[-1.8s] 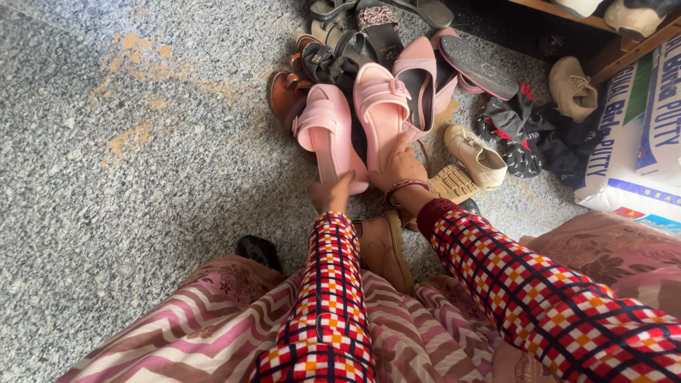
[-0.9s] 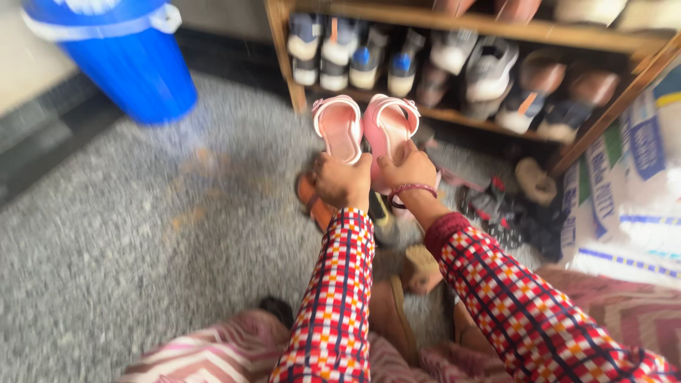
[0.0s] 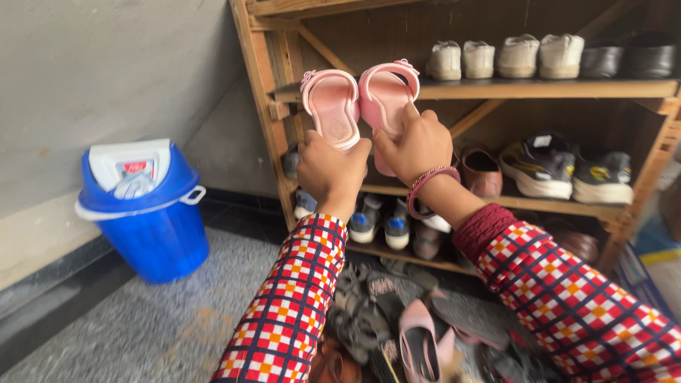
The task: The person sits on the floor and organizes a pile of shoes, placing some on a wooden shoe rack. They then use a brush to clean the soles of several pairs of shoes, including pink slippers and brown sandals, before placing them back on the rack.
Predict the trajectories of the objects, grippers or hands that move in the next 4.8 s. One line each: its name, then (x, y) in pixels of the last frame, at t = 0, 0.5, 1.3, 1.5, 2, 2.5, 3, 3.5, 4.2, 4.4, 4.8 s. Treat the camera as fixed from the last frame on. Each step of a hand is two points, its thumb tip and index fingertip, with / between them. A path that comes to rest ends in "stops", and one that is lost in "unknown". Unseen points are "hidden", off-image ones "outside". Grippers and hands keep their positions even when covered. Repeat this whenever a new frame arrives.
pink platform slipper: (333, 109) (314, 49) (312, 71) (311, 71) (301, 71) (300, 72) (292, 74) hidden hidden hidden hidden
pink platform slipper: (387, 104) (361, 48) (342, 73) (339, 75) (331, 76) (333, 69) (326, 70) hidden hidden hidden hidden
small black strap sandal: (356, 328) (356, 328) (356, 328) (356, 328) (356, 328) (356, 328) (356, 328) (356, 328) (356, 328) (356, 328) (340, 355)
left hand: (365, 140)/(323, 142) (333, 68)/(301, 69) (314, 86)/(282, 62) (312, 88)/(290, 66) (305, 87)/(281, 56) (297, 99)/(295, 74) (324, 147)/(320, 122) (333, 220)/(333, 192) (334, 369)/(352, 343) outside/(350, 360) outside
right hand: (376, 134)/(403, 127) (359, 64)/(380, 65) (327, 86)/(343, 63) (322, 87)/(344, 66) (321, 86)/(340, 62) (327, 79)/(347, 55) (329, 93)/(338, 75) (343, 204)/(342, 172) (412, 362)/(395, 314) outside/(402, 352) outside

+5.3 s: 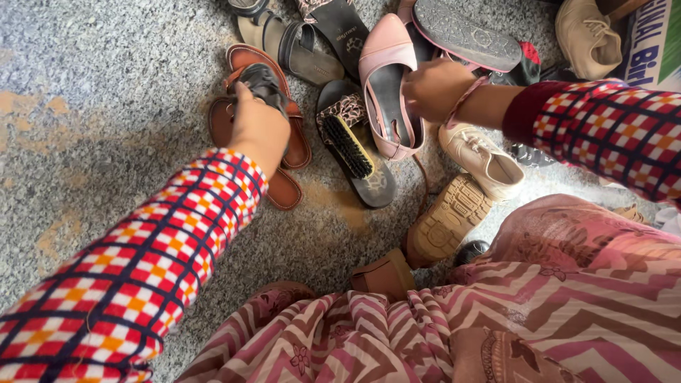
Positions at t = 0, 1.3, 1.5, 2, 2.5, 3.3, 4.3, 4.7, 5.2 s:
small black strap sandal: (262, 87) (156, 159) stops
yellow shoe brush: (348, 146) (355, 97) (358, 101) (358, 74) (359, 100) (372, 112) stops
brown leather toe-loop sandal: (239, 144) (239, 144) (239, 144) (250, 196) (251, 194) (205, 217) (183, 125) (197, 96) (236, 163)
brown leather toe-loop sandal: (275, 101) (275, 101) (275, 101) (275, 101) (275, 101) (269, 157) (273, 132) (259, 110) (254, 74)
left hand: (272, 130)/(266, 118) (263, 118)/(256, 91) (268, 124)/(261, 95) (293, 136)/(291, 122) (287, 184)/(279, 160) (270, 190)/(259, 167) (264, 129)/(266, 118) (265, 121)/(265, 111) (244, 104)/(251, 96)
right hand: (409, 107)/(415, 99) (365, 123)/(359, 91) (372, 123)/(360, 93) (372, 90)/(370, 58) (379, 125)/(375, 82) (298, 156)/(299, 129) (322, 128)/(308, 121) (320, 123)/(307, 114) (319, 87)/(322, 61)

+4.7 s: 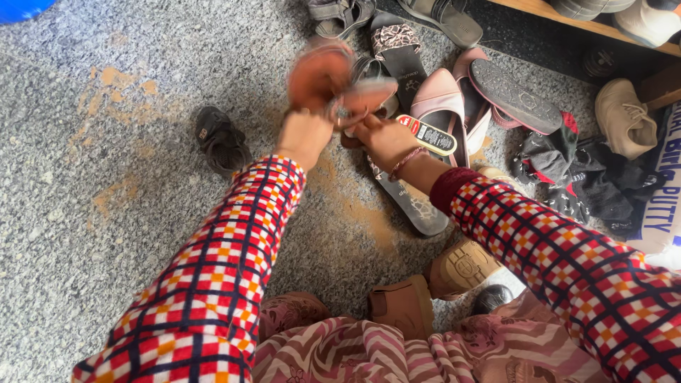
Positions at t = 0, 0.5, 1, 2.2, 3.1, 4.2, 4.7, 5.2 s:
yellow shoe brush: (428, 134) (418, 134) (412, 134) (419, 107) (385, 108) (406, 106) (391, 100) (389, 119)
brown leather toe-loop sandal: (319, 80) (326, 141) (298, 134) (339, 142) (334, 145) (349, 113) (381, 130) (379, 134)
brown leather toe-loop sandal: (362, 103) (391, 70) (419, 82) stops
left hand: (320, 126)/(322, 117) (307, 106)/(314, 101) (281, 141)/(288, 129) (317, 148)/(320, 147) (335, 150)/(324, 143) (345, 124)/(343, 112) (377, 120)/(377, 122) (366, 113)/(370, 123)
right hand: (369, 138)/(360, 128) (380, 105)/(389, 84) (417, 154)/(425, 130) (410, 118)/(424, 105) (381, 127)/(388, 98) (416, 128)/(400, 100) (391, 126)/(392, 80) (390, 144)/(386, 103)

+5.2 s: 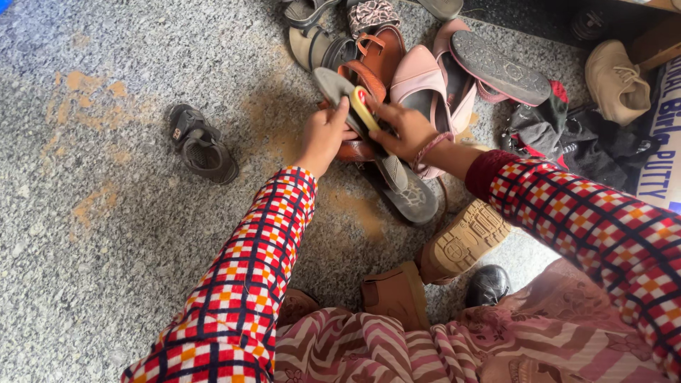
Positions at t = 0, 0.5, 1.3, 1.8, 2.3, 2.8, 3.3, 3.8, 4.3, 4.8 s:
yellow shoe brush: (366, 112) (386, 95) (381, 134) (432, 65) (441, 37) (431, 38) (421, 41) (423, 46) (412, 37) (383, 75)
brown leather toe-loop sandal: (360, 128) (342, 97) (319, 70) (329, 89) (383, 111) (417, 99) stops
brown leather toe-loop sandal: (372, 66) (372, 66) (372, 66) (372, 66) (372, 66) (366, 65) (368, 65) (370, 70) (353, 111) (359, 121)
left hand: (346, 106)/(351, 116) (319, 87)/(327, 94) (275, 65)/(286, 67) (290, 73)/(301, 78) (374, 75)/(378, 83) (361, 109)/(355, 106) (374, 101)/(369, 99) (358, 106)/(352, 107) (322, 116)/(329, 111) (382, 144)/(329, 102)
right hand: (373, 137)/(365, 94) (398, 126)/(382, 83) (398, 150)/(379, 123) (430, 95)/(423, 60) (440, 47)/(450, 28) (436, 56)/(446, 17) (426, 70)/(435, 21) (425, 74)/(435, 23) (412, 65)/(424, 17) (379, 83)/(392, 57)

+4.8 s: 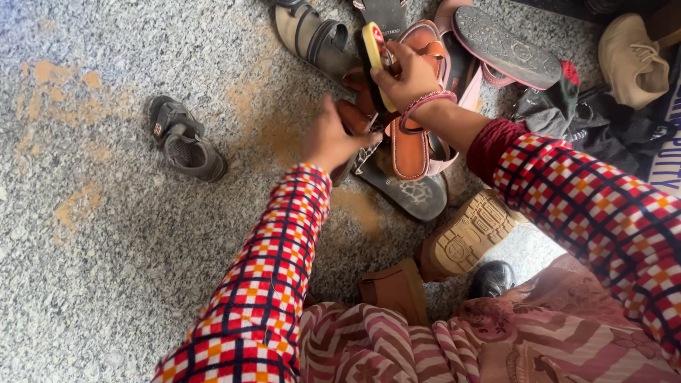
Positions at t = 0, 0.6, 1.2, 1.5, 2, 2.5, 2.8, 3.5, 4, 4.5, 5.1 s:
yellow shoe brush: (379, 64) (348, 103) (351, 116) (363, 154) (379, 136) (396, 42) (375, 82) (422, 40) (450, 84) (451, 95) (460, 98)
brown leather toe-loop sandal: (413, 112) (413, 112) (413, 112) (413, 112) (413, 112) (413, 112) (413, 112) (413, 112) (413, 112) (413, 112) (408, 75)
brown leather toe-loop sandal: (353, 122) (342, 100) (342, 86) (319, 82) (306, 67) (354, 89) (362, 87) (344, 101) (351, 122) (349, 124) (359, 115)
left hand: (378, 137)/(323, 93) (319, 94)/(317, 80) (317, 81)/(312, 65) (300, 74)/(292, 61) (281, 54)/(269, 44) (326, 78)/(331, 60) (337, 75)/(339, 53) (367, 135)/(345, 87) (329, 111)/(309, 91) (326, 130)/(322, 125) (339, 124)/(335, 118)
right hand: (375, 73)/(388, 45) (362, 126)/(350, 86) (368, 144)/(346, 93) (391, 163)/(353, 144) (398, 148)/(368, 120) (398, 68)/(399, 18) (397, 107)/(380, 63) (422, 66)/(434, 18) (449, 99)/(467, 78) (434, 80)/(446, 78) (436, 48)/(433, 34)

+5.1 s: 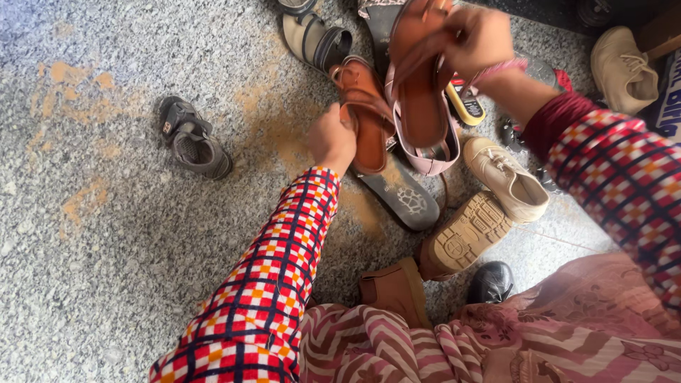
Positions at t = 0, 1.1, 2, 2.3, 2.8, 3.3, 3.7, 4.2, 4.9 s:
brown leather toe-loop sandal: (421, 66) (315, 139) (326, 131) (324, 136) (315, 117) outside hidden hidden hidden
brown leather toe-loop sandal: (364, 112) (365, 96) (373, 118) (373, 119) (362, 108) outside outside hidden hidden
left hand: (342, 120)/(339, 114) (312, 141)/(316, 141) (364, 172)/(342, 178) (363, 171)/(348, 179) (337, 156)/(338, 157) (297, 62)/(297, 56) outside unknown
right hand: (444, 45)/(441, 31) (344, 139)/(347, 120) (380, 152)/(406, 148) (380, 157)/(399, 157) (380, 146)/(382, 143) (391, 45)/(384, 33) outside unknown

